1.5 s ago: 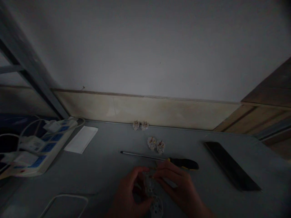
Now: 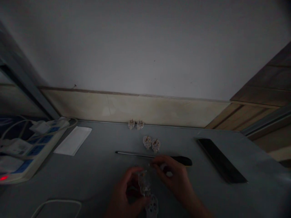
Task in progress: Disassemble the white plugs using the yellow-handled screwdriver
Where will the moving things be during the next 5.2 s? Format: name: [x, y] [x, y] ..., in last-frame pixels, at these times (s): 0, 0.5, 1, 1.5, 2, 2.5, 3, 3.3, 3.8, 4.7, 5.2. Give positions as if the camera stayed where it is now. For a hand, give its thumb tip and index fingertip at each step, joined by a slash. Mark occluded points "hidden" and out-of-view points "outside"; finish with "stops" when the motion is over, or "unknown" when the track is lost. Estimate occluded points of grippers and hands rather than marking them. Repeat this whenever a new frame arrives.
translucent white plug base: [145, 182] [144, 183] [144, 186] [141, 177] [142, 177] [141, 178] [141, 179] [142, 181] [143, 179] [160, 173] hidden
white plug cover: [152, 206] [152, 206] [152, 206] [152, 206] [152, 206] [152, 206] [152, 206] [152, 206] [152, 206] [152, 206] [152, 215]
brass plug pin: [150, 165] [145, 180] hidden hidden hidden hidden hidden hidden hidden hidden hidden
brass plug pin: hidden hidden hidden [150, 166] [150, 170] [145, 176] [146, 177] [145, 177] hidden hidden hidden
left hand: [146, 200]/[143, 173] [146, 196]/[143, 170] [146, 198]/[146, 172] [144, 187]/[140, 165] [144, 188]/[140, 165] [144, 189]/[140, 165] [143, 190]/[140, 166] [143, 190]/[141, 167] [145, 191]/[141, 167] [150, 205]/[144, 165] outside/[158, 201]
right hand: [155, 165]/[151, 166] [149, 181]/[147, 184] [149, 188]/[142, 186] [154, 167]/[152, 168] [152, 172]/[154, 172] [150, 178]/[149, 179] [152, 177]/[148, 178] [151, 179]/[146, 179] [155, 175]/[149, 169] [171, 178]/[152, 165] unknown

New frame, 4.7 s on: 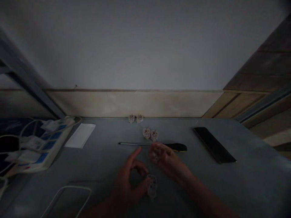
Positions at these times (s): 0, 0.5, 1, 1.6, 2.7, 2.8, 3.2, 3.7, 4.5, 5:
translucent white plug base: [156, 155] hidden hidden [147, 166] [148, 166] [148, 166] [147, 168] [147, 165] [143, 168] [146, 176]
white plug cover: [152, 185] [152, 189] [142, 168] [142, 168] [145, 168] [145, 168] [145, 169] [144, 168] [144, 172] [146, 181]
left hand: [149, 180]/[143, 150] [160, 211]/[156, 179] [150, 184]/[145, 160] [150, 180]/[145, 155] [150, 178]/[148, 154] [150, 179]/[148, 155] [152, 183]/[147, 158] [149, 179]/[147, 156] [146, 174]/[145, 163] [145, 173]/[145, 172]

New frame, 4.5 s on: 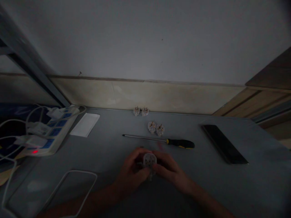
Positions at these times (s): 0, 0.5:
translucent white plug base: [150, 162] [152, 171]
white plug cover: [150, 167] [152, 175]
left hand: [152, 169]/[151, 157] [153, 169]/[152, 166]
right hand: [153, 163]/[150, 167] [154, 176]/[153, 175]

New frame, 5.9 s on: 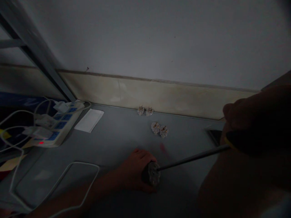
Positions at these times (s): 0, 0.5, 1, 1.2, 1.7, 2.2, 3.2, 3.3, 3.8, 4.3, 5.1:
yellow and black screwdriver: hidden hidden [219, 134] [219, 112] hidden hidden hidden hidden hidden hidden hidden
translucent white plug base: [155, 173] [156, 174] [155, 171] [153, 170] stops
white plug cover: [152, 175] [153, 175] [152, 172] [151, 171] stops
left hand: [153, 195]/[157, 166] [156, 195]/[158, 166] [156, 190]/[157, 163] [155, 188]/[155, 162] [153, 187]/[156, 158] [154, 186]/[156, 160] stops

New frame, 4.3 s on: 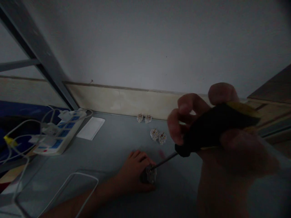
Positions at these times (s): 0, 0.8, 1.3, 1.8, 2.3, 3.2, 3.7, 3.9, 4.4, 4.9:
yellow and black screwdriver: [193, 140] [194, 132] [193, 132] [194, 132] [195, 135] [199, 134] [197, 138] [197, 141] [198, 140] [208, 144]

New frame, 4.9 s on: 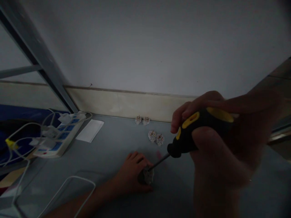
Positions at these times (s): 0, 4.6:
yellow and black screwdriver: [184, 140] [193, 133]
translucent white plug base: [149, 175] [138, 109]
white plug cover: [146, 177] [138, 111]
white three-pin plug: [152, 136] [152, 158]
left hand: [151, 193]/[152, 167] [154, 185]/[154, 162]
right hand: [190, 120]/[223, 114] [180, 121]/[227, 103]

